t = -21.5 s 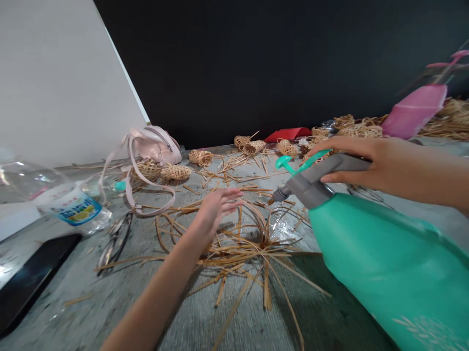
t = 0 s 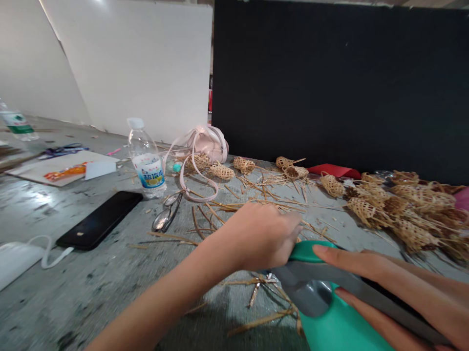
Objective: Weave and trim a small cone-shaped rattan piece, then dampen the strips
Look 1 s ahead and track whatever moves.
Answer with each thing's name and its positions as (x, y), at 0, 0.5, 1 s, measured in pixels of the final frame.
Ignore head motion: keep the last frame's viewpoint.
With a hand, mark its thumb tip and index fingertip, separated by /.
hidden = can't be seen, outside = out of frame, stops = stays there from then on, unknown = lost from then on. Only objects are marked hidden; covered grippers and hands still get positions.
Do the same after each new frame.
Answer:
green pump spray bottle: (339, 314) (331, 322) (327, 323)
left hand: (292, 234)/(283, 240) (280, 244)/(270, 252) (275, 240)/(268, 246)

